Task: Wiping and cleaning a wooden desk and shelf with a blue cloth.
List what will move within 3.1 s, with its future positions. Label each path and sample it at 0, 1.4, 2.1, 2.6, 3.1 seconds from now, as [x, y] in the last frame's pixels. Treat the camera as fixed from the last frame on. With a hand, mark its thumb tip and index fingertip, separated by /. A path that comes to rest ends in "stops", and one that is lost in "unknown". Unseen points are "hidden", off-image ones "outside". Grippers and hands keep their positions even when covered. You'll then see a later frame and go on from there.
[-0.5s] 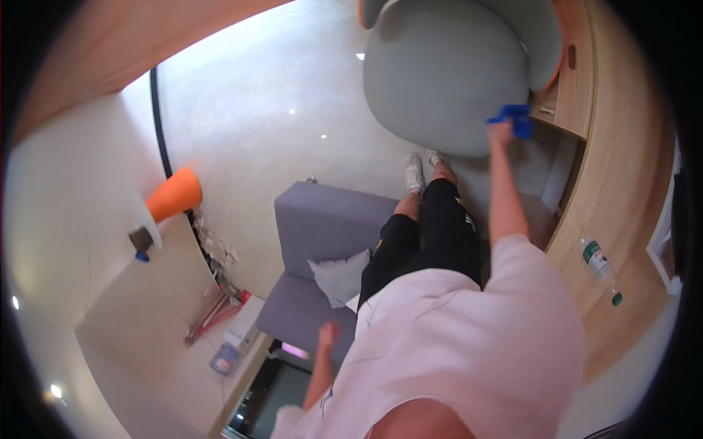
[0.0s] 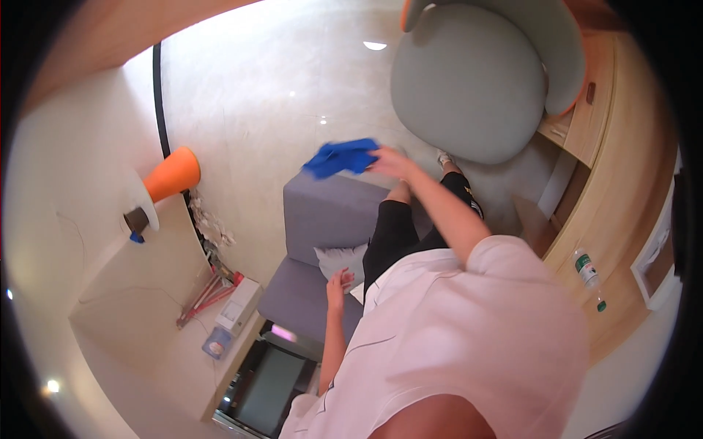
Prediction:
blue cloth: [342, 157] [257, 64] [202, 78] [143, 158] [155, 193]
left hand: [338, 271]/[348, 268] [319, 210]/[322, 208] [232, 191]/[237, 186] [178, 207]/[181, 203] [197, 207]/[201, 201]
right hand: [367, 150]/[359, 148] [244, 66]/[250, 67] [193, 84]/[196, 84] [127, 173]/[130, 170] [189, 101]/[192, 100]

